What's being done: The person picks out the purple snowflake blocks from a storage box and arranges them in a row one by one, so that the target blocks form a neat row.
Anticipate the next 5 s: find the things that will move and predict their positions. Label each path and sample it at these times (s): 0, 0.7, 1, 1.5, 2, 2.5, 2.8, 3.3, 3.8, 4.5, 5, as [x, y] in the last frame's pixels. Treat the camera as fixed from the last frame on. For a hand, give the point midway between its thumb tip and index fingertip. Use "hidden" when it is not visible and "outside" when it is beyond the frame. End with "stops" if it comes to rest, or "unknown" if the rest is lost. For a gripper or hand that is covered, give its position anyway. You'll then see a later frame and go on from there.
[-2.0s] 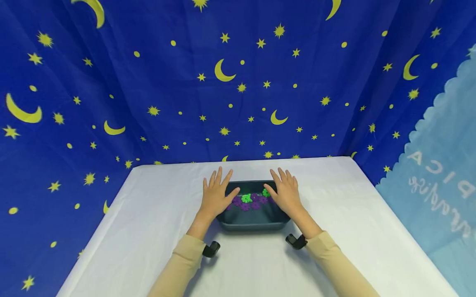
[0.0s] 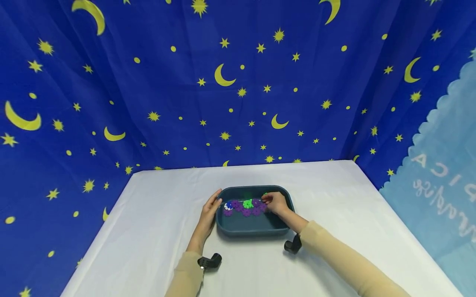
purple snowflake block: [262, 206] [262, 206] [262, 207] [262, 207] [262, 205] [261, 204] [263, 201] [266, 196] [277, 192] [292, 193] [295, 199]
right hand: [264, 205] [261, 206] [260, 207] [260, 208] [260, 208] [259, 205] [260, 202] [266, 194] [277, 189] [293, 190] [295, 198]

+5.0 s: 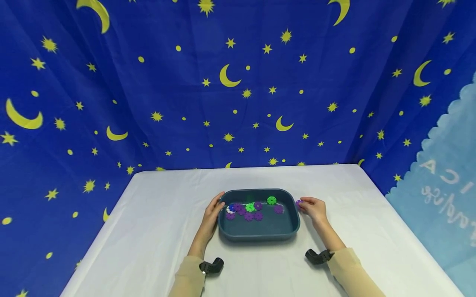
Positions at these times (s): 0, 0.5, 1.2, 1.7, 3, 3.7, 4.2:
green snowflake block: [271, 200] [271, 200] [271, 200] [271, 200] [271, 203] [261, 215] [261, 215]
right hand: [299, 202] [300, 208] [303, 204] [293, 191] [271, 202] [272, 208] [270, 211]

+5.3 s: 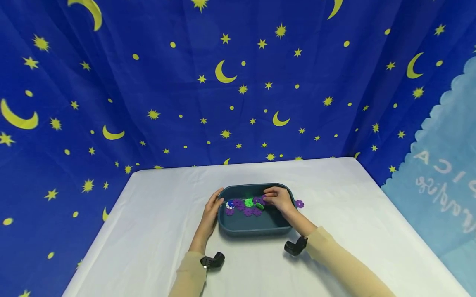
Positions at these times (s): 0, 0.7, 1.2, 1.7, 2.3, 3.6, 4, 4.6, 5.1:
purple snowflake block: [262, 200] [276, 190] [296, 191] [307, 199] [307, 202] stops
right hand: [263, 196] [277, 187] [296, 188] [309, 195] [309, 198] [308, 189] [295, 181] [267, 182] [256, 188]

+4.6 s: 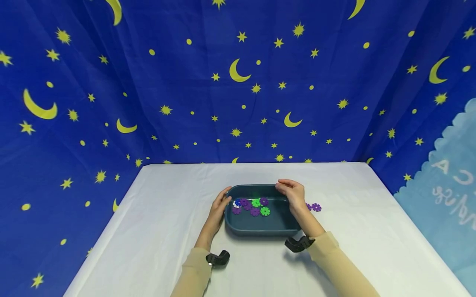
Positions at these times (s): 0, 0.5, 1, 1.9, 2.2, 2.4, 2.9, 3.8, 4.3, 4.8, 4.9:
purple snowflake block: [264, 201] [264, 201] [264, 201] [264, 201] [265, 200] [264, 201] [265, 198] [284, 192] [305, 192] [317, 196] [319, 197]
right hand: [276, 183] [265, 188] [264, 196] [263, 201] [262, 200] [262, 199] [263, 195] [282, 188] [305, 188] [318, 192] [319, 194]

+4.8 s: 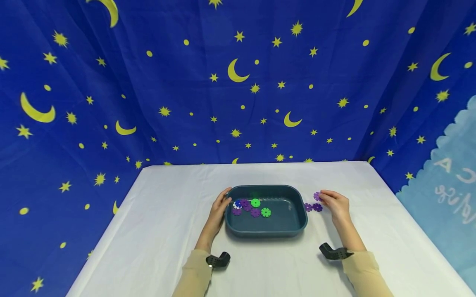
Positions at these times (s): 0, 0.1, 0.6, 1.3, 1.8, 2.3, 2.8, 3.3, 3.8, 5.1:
purple snowflake block: [318, 196] [319, 197] [326, 203] stops
right hand: [318, 192] [320, 194] [327, 200] [329, 203] [331, 201] [328, 194] [308, 186] [277, 186] [262, 201] [264, 211]

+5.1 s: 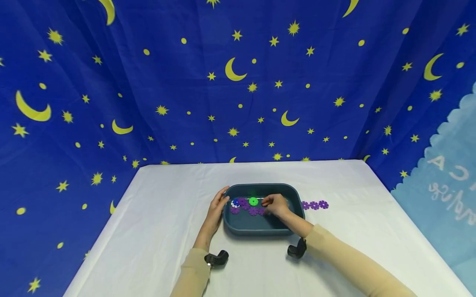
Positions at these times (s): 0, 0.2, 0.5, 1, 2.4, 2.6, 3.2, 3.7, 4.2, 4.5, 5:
purple snowflake block: [261, 211] [261, 211] [262, 211] [263, 208] [277, 200] [283, 197] [308, 192] [329, 196] [332, 201] stops
right hand: [262, 209] [261, 212] [260, 213] [259, 210] [279, 194] [285, 193] [309, 188] [328, 192] [331, 198] [332, 200] [335, 200]

